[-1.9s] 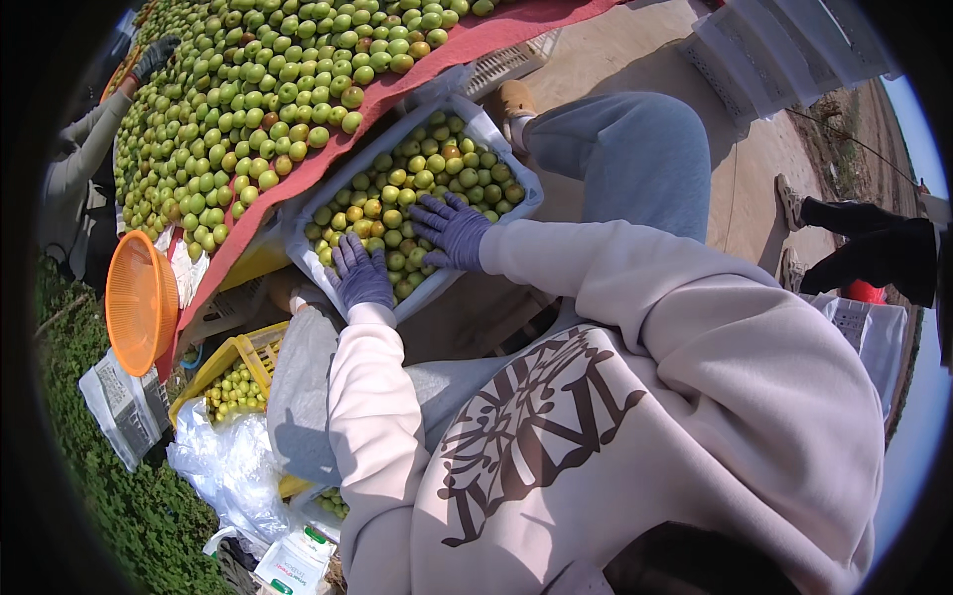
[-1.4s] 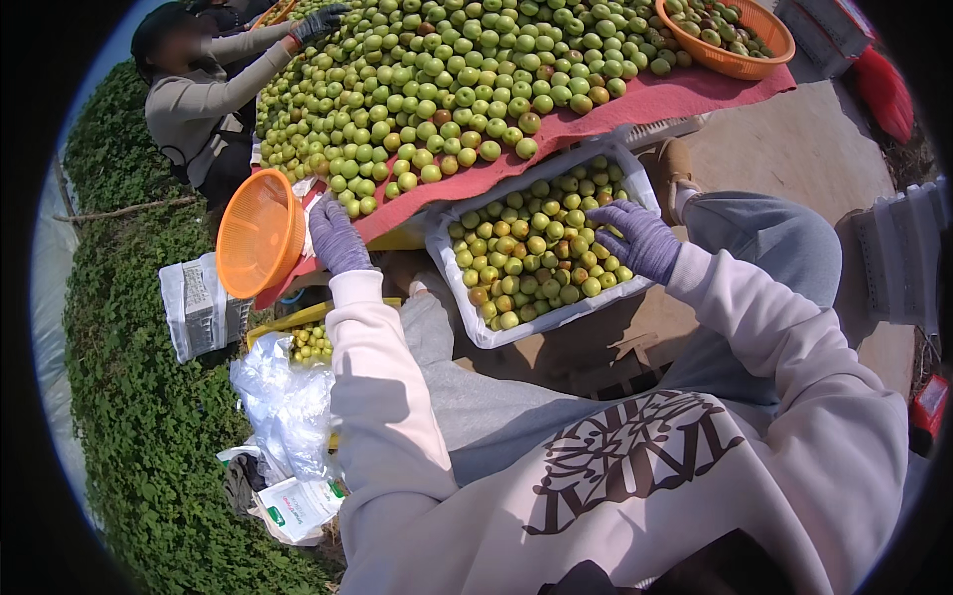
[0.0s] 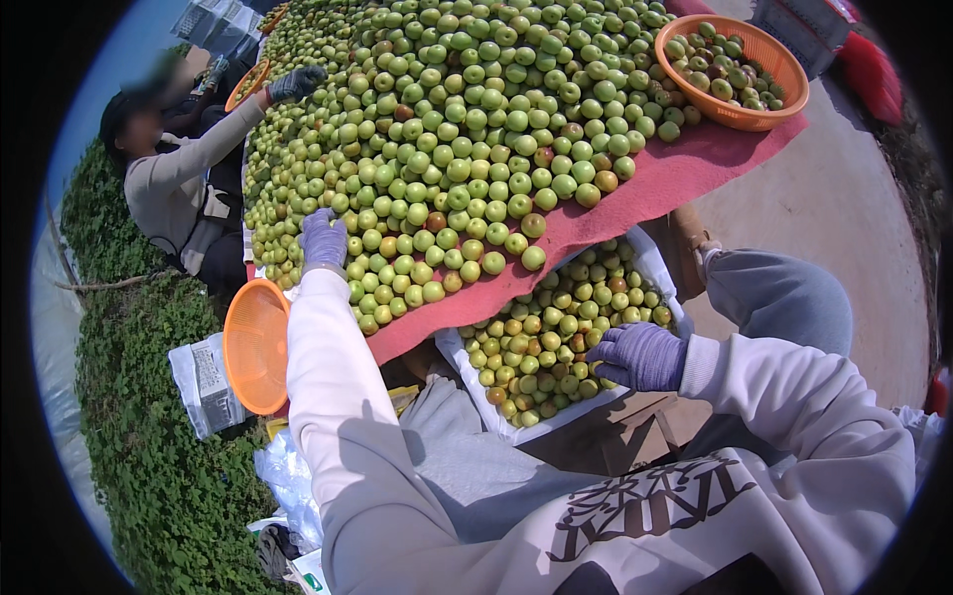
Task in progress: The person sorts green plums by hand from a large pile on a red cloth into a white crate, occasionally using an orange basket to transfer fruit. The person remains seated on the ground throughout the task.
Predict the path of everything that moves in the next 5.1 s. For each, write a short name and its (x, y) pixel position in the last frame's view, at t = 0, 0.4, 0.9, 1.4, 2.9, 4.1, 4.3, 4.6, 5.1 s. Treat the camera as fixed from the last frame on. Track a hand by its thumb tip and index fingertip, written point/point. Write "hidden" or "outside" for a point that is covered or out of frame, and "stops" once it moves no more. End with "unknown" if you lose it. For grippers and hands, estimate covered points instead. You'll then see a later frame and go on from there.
green plum: hidden hidden hidden hidden hidden hidden (374, 251) (604, 279) hidden
left hand: (338, 223)/(328, 214) (355, 246)/(346, 233) (335, 187)/(327, 178) (341, 238)/(334, 235) (597, 364)/(596, 334) (410, 260)/(393, 255) (406, 252)/(381, 249) (609, 293)/(595, 273) (579, 304)/(581, 293)
right hand: (601, 374)/(596, 360) (613, 376)/(606, 360) (618, 372)/(615, 357) (619, 378)/(616, 363) (639, 384)/(644, 371) (640, 385)/(646, 372) (640, 386)/(645, 372) (646, 386)/(651, 371) (648, 383)/(653, 367)

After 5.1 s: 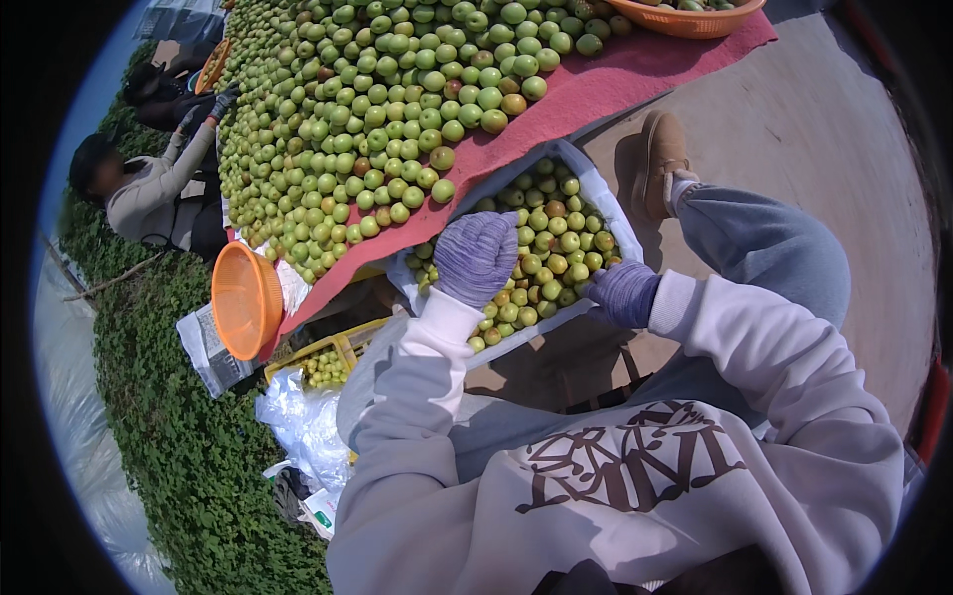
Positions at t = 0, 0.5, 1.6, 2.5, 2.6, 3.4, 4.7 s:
orange plastic basket: (685, 12) (685, 12) hidden hidden hidden hidden outside
left hand: (504, 231)/(506, 221) (334, 215)/(323, 191) (598, 215)/(572, 182) (445, 322)/(430, 303) (447, 321)/(431, 302) (492, 322)/(479, 314) (438, 283)/(430, 278)
right hand: (594, 315)/(603, 298) (590, 316)/(598, 299) (589, 318)/(596, 300) (597, 246)/(606, 229) (593, 244)/(602, 226) (550, 293)/(547, 270) (682, 28)/(706, 4)

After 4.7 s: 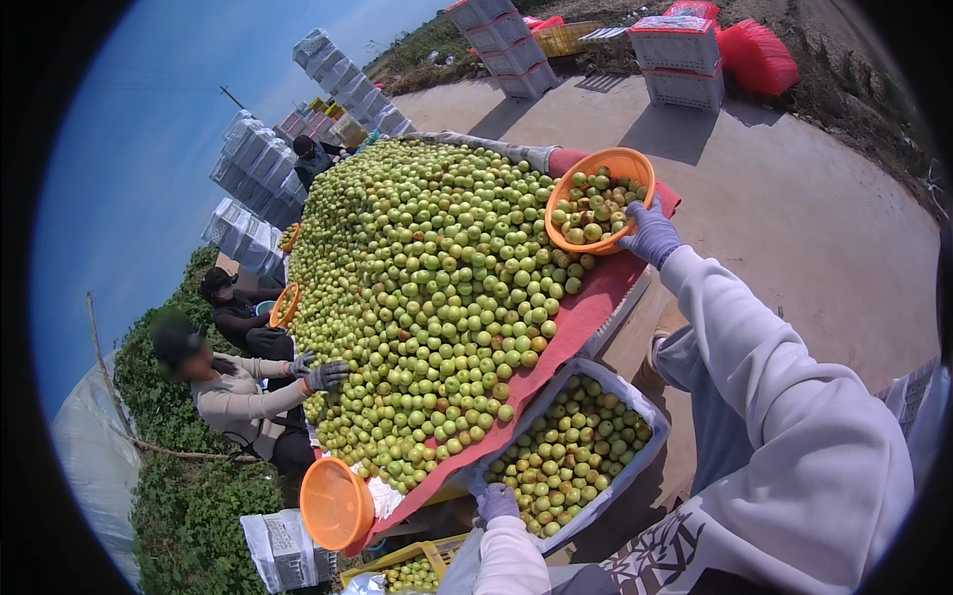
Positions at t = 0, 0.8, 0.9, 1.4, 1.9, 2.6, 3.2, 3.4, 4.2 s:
orange plastic basket: (600, 201) (613, 202) (620, 213) (606, 482) (588, 516) (578, 520) (579, 513) (580, 513) (611, 490)
left hand: (511, 493)/(504, 490) (515, 487)/(503, 486) (517, 484)/(505, 483) (508, 473)/(516, 456) (515, 491)/(525, 475) (509, 503)/(525, 486) (498, 499)/(511, 482) (504, 498)/(509, 482) (549, 492)/(512, 488)
right hand: (622, 240)/(629, 210) (650, 238)/(660, 219) (667, 258)/(679, 237) (677, 486)/(684, 454) (637, 510)/(639, 482) (593, 502)/(602, 474) (589, 496)/(604, 470) (589, 496)/(603, 470) (657, 470)/(659, 439)

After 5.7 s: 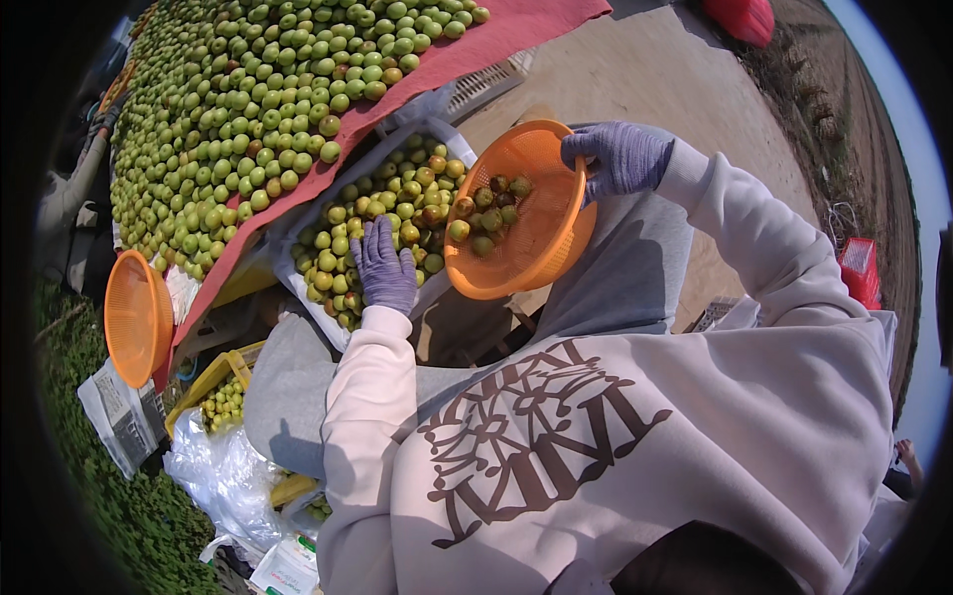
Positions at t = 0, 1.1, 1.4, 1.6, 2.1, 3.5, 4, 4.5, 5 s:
orange plastic basket: (521, 210) (543, 188) (544, 189) (543, 191) (537, 196) (518, 228) (522, 221) (501, 238) (473, 158)
left hand: (408, 253)/(385, 218) (406, 205)/(401, 189) (437, 176)/(423, 165) (437, 182)/(424, 165) (193, 340)/(192, 353) (381, 245)/(376, 213) (220, 365)/(203, 354) (343, 288)/(347, 280) (435, 231)/(422, 221)
right hand: (581, 203)/(574, 166) (609, 200)/(606, 167) (609, 205)/(607, 172) (609, 209)/(607, 176) (612, 213)/(611, 176) (595, 239)/(595, 195) (598, 235)/(597, 190) (581, 238)/(577, 195) (559, 225)/(563, 182)

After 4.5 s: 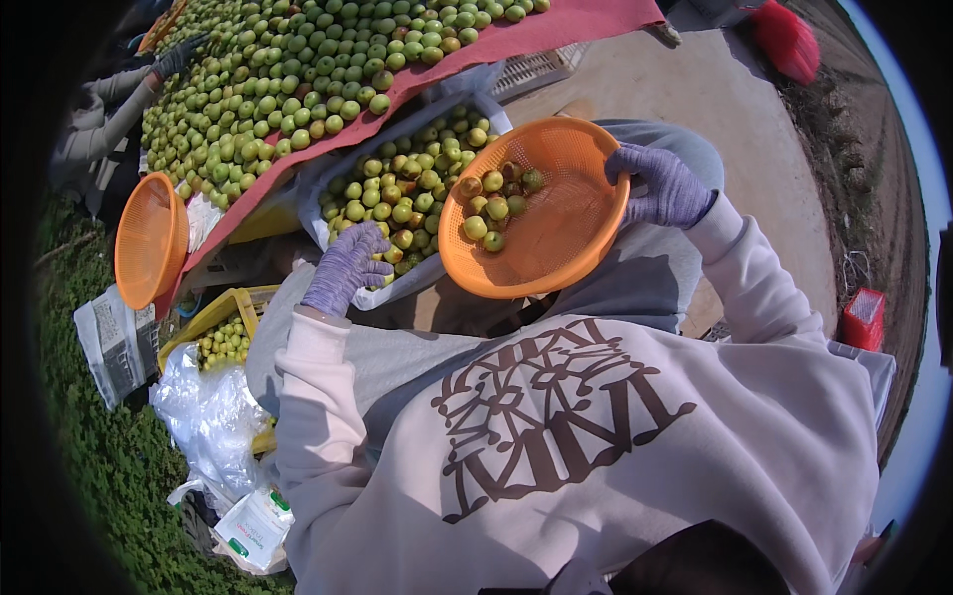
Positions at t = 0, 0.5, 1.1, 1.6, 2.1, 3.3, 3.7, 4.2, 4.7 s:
orange plastic basket: (535, 208) (518, 134) (526, 116) (521, 121) (511, 128) (620, 53) outside hidden hidden
green plum: hidden hidden (498, 183) (510, 172) (523, 160) hidden hidden hidden hidden
left hand: (368, 237)/(372, 232) (467, 197)/(456, 187) (508, 194)/(493, 136) (529, 184)/(502, 153) (539, 180)/(519, 142) (293, 256)/(281, 245) (399, 248)/(361, 207) (410, 238)/(363, 198) (393, 227)/(355, 197)
right hand: (611, 220)/(612, 180) (590, 208)/(597, 171) (549, 202)/(543, 188) (543, 209)/(543, 186) (536, 216)/(530, 193) (623, 97)/(613, 98) (658, 14)/(648, 16) outside (409, 191)/(394, 180)

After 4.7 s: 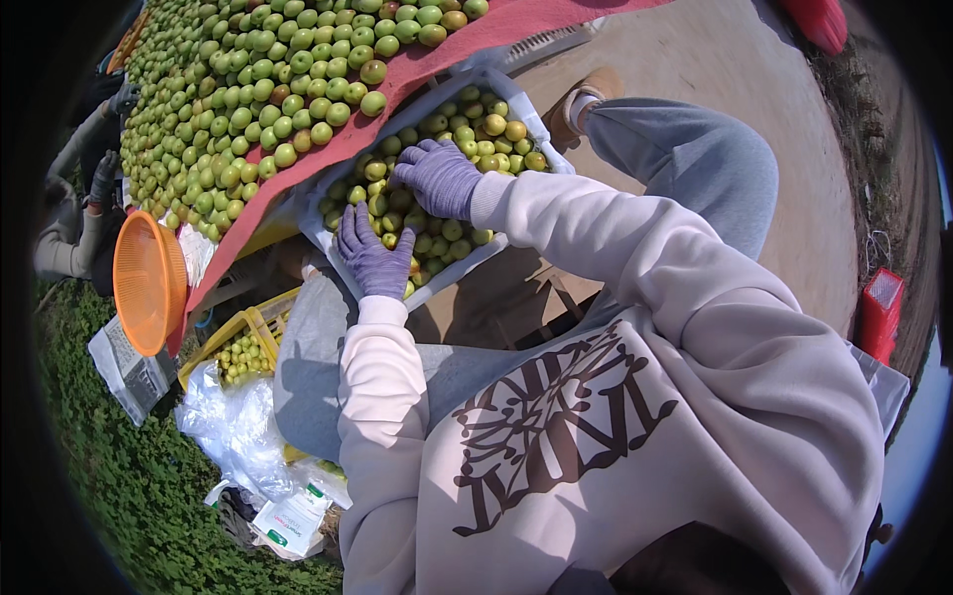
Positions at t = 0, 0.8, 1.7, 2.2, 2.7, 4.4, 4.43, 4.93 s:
left hand: (405, 230)/(359, 203) (340, 182)/(327, 169) (245, 325)/(228, 313) (377, 221)/(356, 201) (360, 196)/(339, 200) (430, 239)/(409, 209) (432, 240)/(412, 209) (435, 250)/(420, 220)
right hand: (419, 191)/(401, 179) (420, 193)/(400, 177) (404, 252)/(382, 224) (405, 226)/(396, 201) (422, 226)/(413, 201) (462, 189)/(453, 161) (462, 209)/(451, 180) (490, 171)/(496, 138)

